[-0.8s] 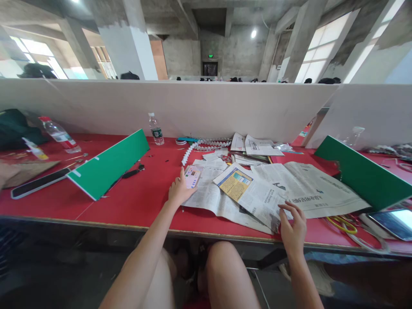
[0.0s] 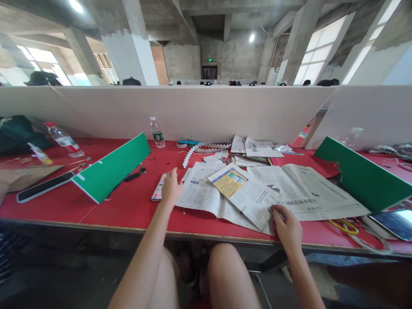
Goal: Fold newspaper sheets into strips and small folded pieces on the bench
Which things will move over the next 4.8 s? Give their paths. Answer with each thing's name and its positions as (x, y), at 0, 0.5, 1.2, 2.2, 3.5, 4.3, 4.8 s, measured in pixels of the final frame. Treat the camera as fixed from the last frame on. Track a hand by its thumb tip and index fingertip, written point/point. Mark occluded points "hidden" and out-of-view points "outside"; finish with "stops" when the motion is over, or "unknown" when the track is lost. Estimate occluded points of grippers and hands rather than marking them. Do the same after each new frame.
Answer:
folded newspaper sheet: (245, 194) (245, 196) (230, 183) (236, 185) (228, 198) (222, 211) (223, 211)
left hand: (181, 182)/(178, 170) (222, 192)/(219, 185) (207, 173)/(209, 169) (236, 178)/(235, 173) (210, 181)/(211, 174) (218, 186)/(219, 178) (218, 186)/(218, 179)
right hand: (274, 210)/(272, 207) (273, 206)/(270, 205) (248, 178)/(246, 176) (234, 172)/(233, 180) (257, 187)/(254, 186) (259, 193)/(265, 202) (260, 195)/(267, 206)

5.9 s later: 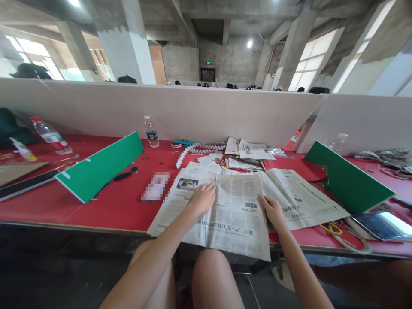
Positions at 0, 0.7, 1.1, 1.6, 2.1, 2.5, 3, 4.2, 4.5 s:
folded newspaper sheet: (215, 212) (216, 201) (216, 200) (216, 200) (216, 200) (216, 201) (217, 201) (218, 198) (218, 198)

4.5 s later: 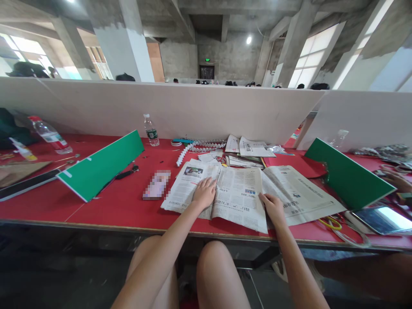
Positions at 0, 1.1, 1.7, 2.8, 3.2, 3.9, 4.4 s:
folded newspaper sheet: (219, 195) (229, 192) (240, 194) (242, 194) (244, 196) (256, 190) (238, 186)
left hand: (215, 188)/(216, 181) (215, 188)/(216, 180) (215, 188)/(215, 180) (215, 189)/(215, 180) (215, 189)/(215, 180) (199, 176)/(195, 167) (185, 187)/(180, 177)
right hand: (260, 194)/(262, 204) (260, 193)/(261, 203) (264, 194)/(263, 202) (263, 206)/(268, 216) (266, 210)/(271, 219) (274, 200)/(270, 199) (258, 194)/(258, 195)

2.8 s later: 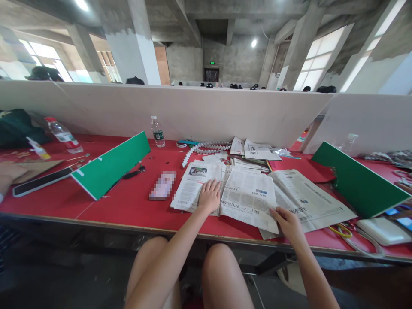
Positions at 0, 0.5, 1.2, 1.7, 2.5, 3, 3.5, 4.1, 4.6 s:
folded newspaper sheet: (248, 197) (251, 198) (262, 193) (243, 188) (203, 189) (208, 187) (212, 179) (221, 178) (218, 185)
newspaper half with color photo: (196, 186) (197, 186) (201, 188) (201, 189) (192, 190) (185, 191) (186, 188) (199, 188) (196, 186)
left hand: (220, 190)/(220, 182) (220, 191)/(220, 182) (205, 177)/(201, 168) (191, 188)/(186, 178) (189, 184)/(186, 184) (191, 183)/(193, 181) (196, 176)/(196, 170) (172, 176)/(168, 170) (162, 196)/(156, 194)
right hand: (270, 210)/(274, 220) (273, 214)/(278, 224) (282, 204)/(276, 202) (265, 197)/(264, 198) (221, 198)/(225, 203) (227, 194)/(226, 199) unknown

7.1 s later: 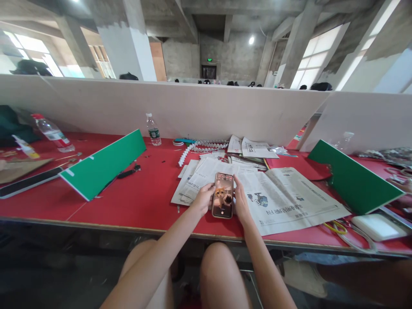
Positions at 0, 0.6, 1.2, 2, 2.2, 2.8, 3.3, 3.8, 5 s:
smartphone: (223, 196) (183, 182) (158, 192) (165, 197) stops
folded newspaper sheet: (211, 174) (214, 182) (218, 181) (222, 181) (222, 181) (230, 180) (230, 174) (226, 179) (233, 188)
newspaper half with color photo: (195, 181) (198, 192) (201, 189) (205, 188) (205, 188) (223, 168) stops
left hand: (219, 186)/(220, 184) (179, 173)/(179, 172) (160, 184)/(160, 185) (166, 189)/(159, 187) (167, 180)/(162, 180) (218, 189)/(214, 184) (215, 176)/(215, 178) (218, 180)/(214, 176) (219, 172)/(218, 179)
right hand: (238, 186)/(234, 176) (219, 196)/(219, 187) (223, 210)/(224, 193) (231, 204)/(229, 195) (235, 199)/(233, 193) (248, 194)/(247, 188) (255, 190)/(259, 184) (250, 191)/(249, 186) (255, 200)/(258, 192)

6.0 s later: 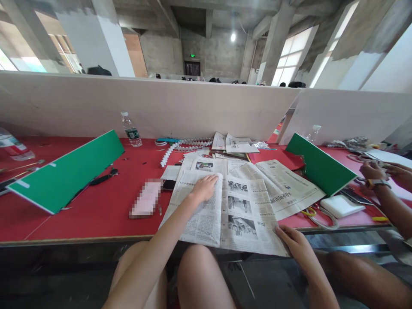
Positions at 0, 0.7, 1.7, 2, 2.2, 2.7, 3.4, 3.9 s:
right hand: (273, 228)/(272, 231) (273, 235)/(278, 246) (275, 221)/(275, 230) (261, 199)/(265, 208) (260, 195)/(263, 202) (263, 195)/(263, 200) stops

